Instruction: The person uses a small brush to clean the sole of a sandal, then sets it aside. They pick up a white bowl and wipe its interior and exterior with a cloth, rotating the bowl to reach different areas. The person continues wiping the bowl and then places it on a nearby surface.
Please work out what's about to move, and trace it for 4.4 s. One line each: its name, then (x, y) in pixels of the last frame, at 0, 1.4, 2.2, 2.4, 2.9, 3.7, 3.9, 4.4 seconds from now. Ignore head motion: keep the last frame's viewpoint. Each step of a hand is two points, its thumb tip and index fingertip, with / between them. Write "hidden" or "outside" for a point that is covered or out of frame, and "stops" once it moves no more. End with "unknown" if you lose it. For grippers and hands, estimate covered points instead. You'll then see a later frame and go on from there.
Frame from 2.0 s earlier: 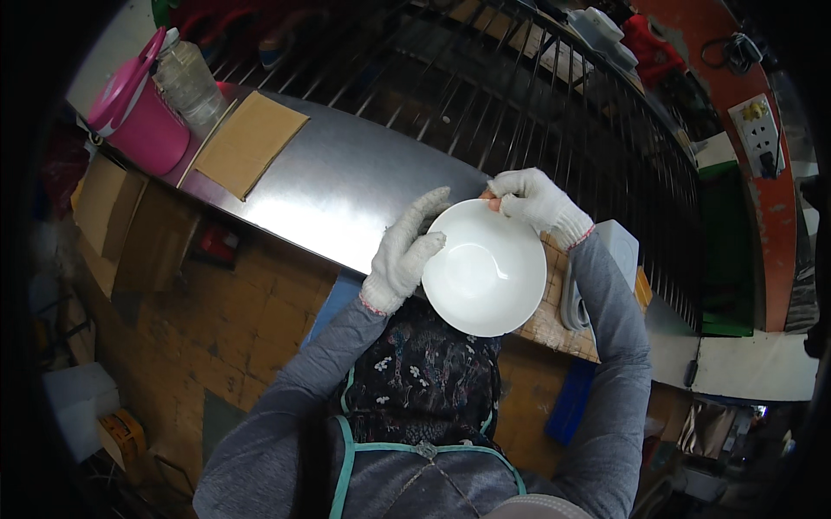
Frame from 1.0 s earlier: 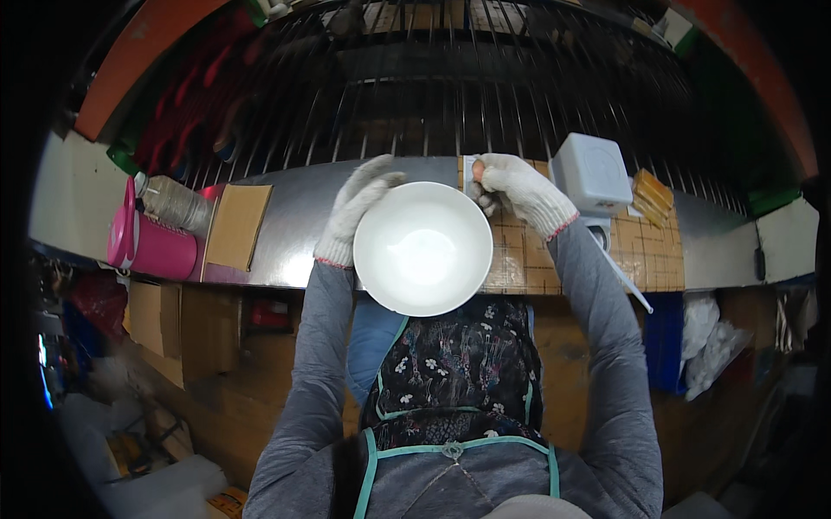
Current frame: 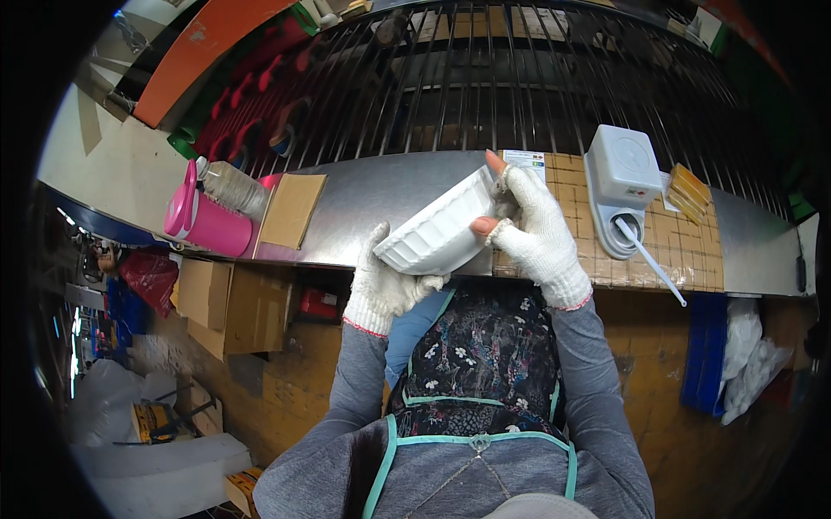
white bowl with ribbed sides: (439, 227) (434, 255) (431, 247) (429, 246) (432, 244) (442, 236) (443, 226) (450, 222)
left hand: (373, 222)/(430, 227) (374, 235)/(424, 244) (373, 231)/(425, 238) (373, 230)/(424, 239) (373, 227)/(422, 235) (382, 211)/(423, 222) (385, 200)/(405, 198) (413, 226)/(394, 189)
right hand: (472, 230)/(487, 159) (464, 212)/(473, 213) (463, 203)/(457, 204) (461, 224)/(462, 214) (476, 234)/(477, 225) (490, 232)/(490, 221) (487, 249)/(489, 245) (520, 251)/(527, 251)

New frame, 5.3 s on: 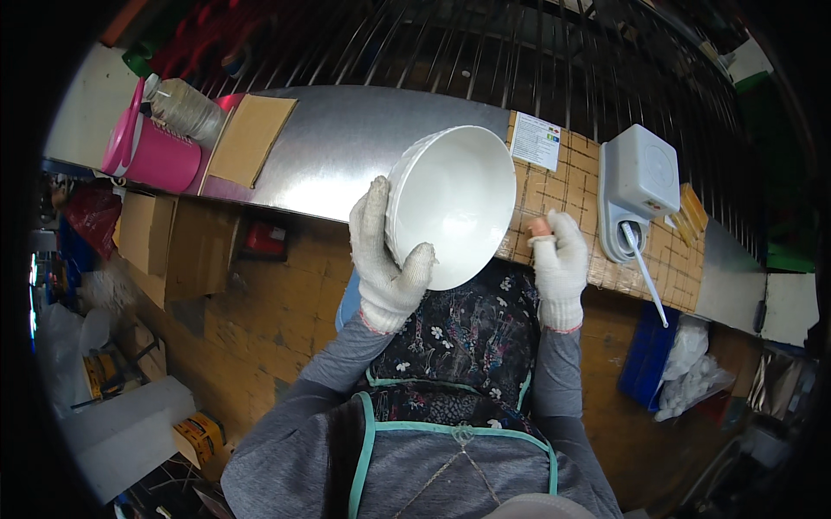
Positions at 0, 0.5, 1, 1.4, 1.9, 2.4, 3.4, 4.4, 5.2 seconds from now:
white bowl with ribbed sides: (451, 206) (445, 201) (451, 192) (450, 193) (451, 194) (453, 194) (464, 198) (431, 190) (466, 204)
left hand: (427, 247)/(375, 183) (417, 240)/(368, 177) (415, 227)/(379, 161) (419, 223)/(385, 158) (418, 223)/(385, 159) (418, 220)/(390, 157) (438, 215)/(407, 149) (375, 197)/(370, 148) (435, 220)/(423, 144)
right hand: (524, 226)/(531, 233) (502, 225)/(513, 226) (507, 196)/(514, 206) (507, 208)/(520, 207) (512, 219)/(518, 216) (514, 215)/(522, 202) (550, 228)/(553, 234) (605, 217)/(582, 223) (495, 260)/(512, 223)

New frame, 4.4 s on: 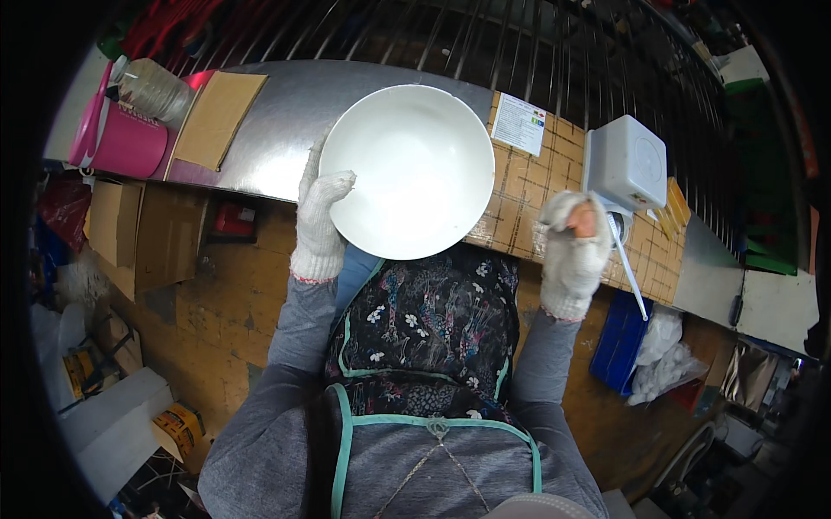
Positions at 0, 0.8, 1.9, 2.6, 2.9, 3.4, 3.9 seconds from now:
white bowl with ribbed sides: (408, 171) (446, 189) (454, 187) (447, 201) stops
left hand: (347, 179)/(344, 126) (412, 205)/(402, 123) (417, 198)/(419, 120) (413, 238)/(405, 165) (416, 237)/(401, 167) (414, 236)/(390, 167) (420, 237)/(392, 166)
right hand: (592, 209)/(568, 213) (472, 245)/(491, 208) (448, 255)/(451, 222) (459, 284)/(475, 246) (447, 292)/(458, 255) (445, 285)/(464, 239) (438, 281)/(442, 248)

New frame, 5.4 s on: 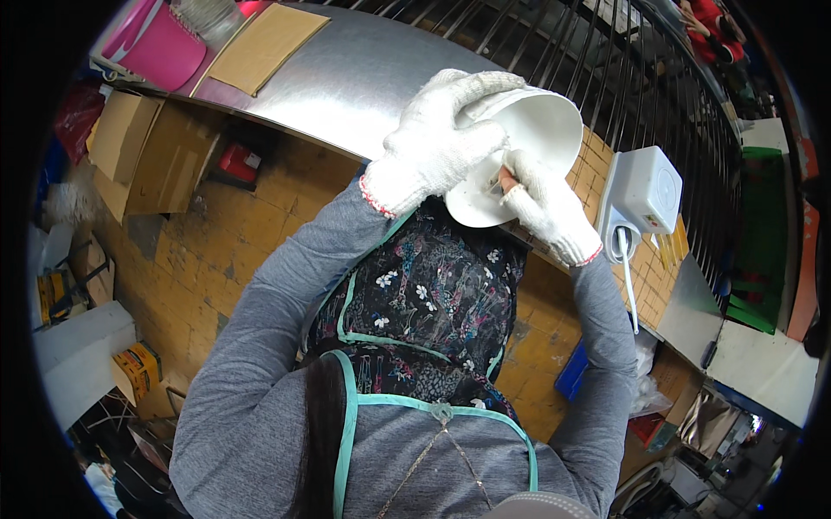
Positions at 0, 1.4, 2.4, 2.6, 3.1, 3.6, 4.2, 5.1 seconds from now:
white bowl with ribbed sides: (513, 156) (496, 146) (479, 159) (483, 155) (483, 162) (479, 167) stops
left hand: (489, 137)/(507, 86) (470, 132)/(466, 79) (482, 233)/(414, 150) (485, 233)/(408, 140) (473, 233)/(405, 141) (466, 237)/(401, 147) (458, 236)/(403, 150) (460, 239)/(402, 152)
right hand: (505, 188)/(504, 179) (529, 156)/(526, 144) (484, 132)/(494, 129) (475, 150)/(469, 145) (474, 148)/(482, 139) (500, 154)/(499, 156) (505, 142)/(499, 136) (500, 132)/(491, 130)

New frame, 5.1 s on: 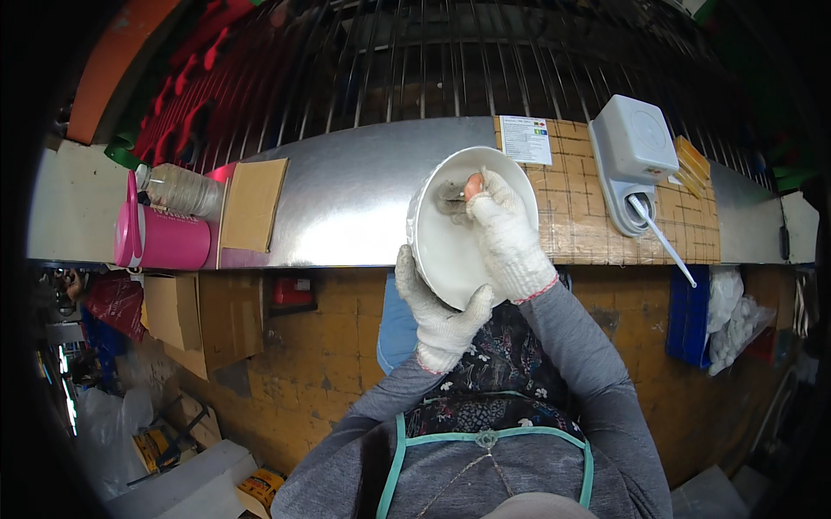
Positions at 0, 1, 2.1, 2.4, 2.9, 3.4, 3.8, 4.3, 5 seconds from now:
left hand: (487, 293)/(398, 251) (482, 287)/(390, 247) (481, 285)/(396, 237) (483, 287)/(399, 234) (487, 283)/(407, 227) (486, 287)/(403, 225) (482, 286)/(402, 227) (494, 291)/(401, 232) (443, 260)/(395, 200)
right hand: (468, 185)/(461, 186) (447, 223)/(445, 202) (476, 216)/(471, 209) (476, 217)/(471, 201) (475, 231)/(469, 212) (455, 212)/(456, 192) (448, 212)/(442, 204) (467, 250)/(439, 217) (480, 294)/(465, 279)

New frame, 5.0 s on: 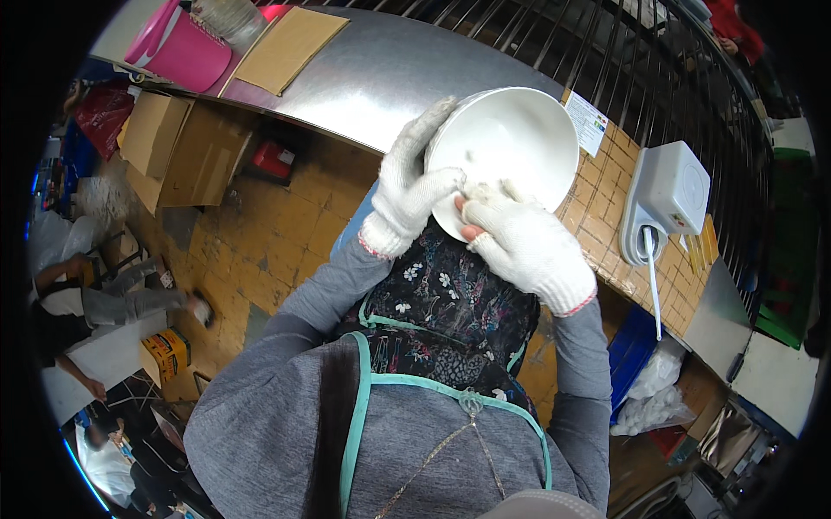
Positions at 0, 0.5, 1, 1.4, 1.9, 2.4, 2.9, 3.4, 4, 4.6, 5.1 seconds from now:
white bowl with ribbed sides: (501, 163) (521, 167) (533, 169) (536, 172) (536, 188) (515, 202) (501, 196) (514, 207) (511, 213) (521, 212) (512, 204)
left hand: (465, 176)/(445, 99) (500, 142)/(508, 86) (512, 147)/(528, 90) (516, 157)/(532, 97) (497, 197)/(521, 127) (468, 247)/(466, 187) (452, 238)/(429, 165) (466, 254)/(466, 197) (470, 262)/(471, 222) (487, 263)/(486, 216) (473, 241)/(459, 170)
right hand: (476, 231)/(466, 211) (501, 231)/(499, 210) (505, 227)/(491, 217) (486, 215)/(491, 188) (469, 224)/(491, 200) (446, 253)/(467, 221) (455, 274)/(456, 238) (467, 281)/(481, 250) (448, 285)/(473, 248) (471, 326)/(471, 276) (487, 281)/(520, 242)

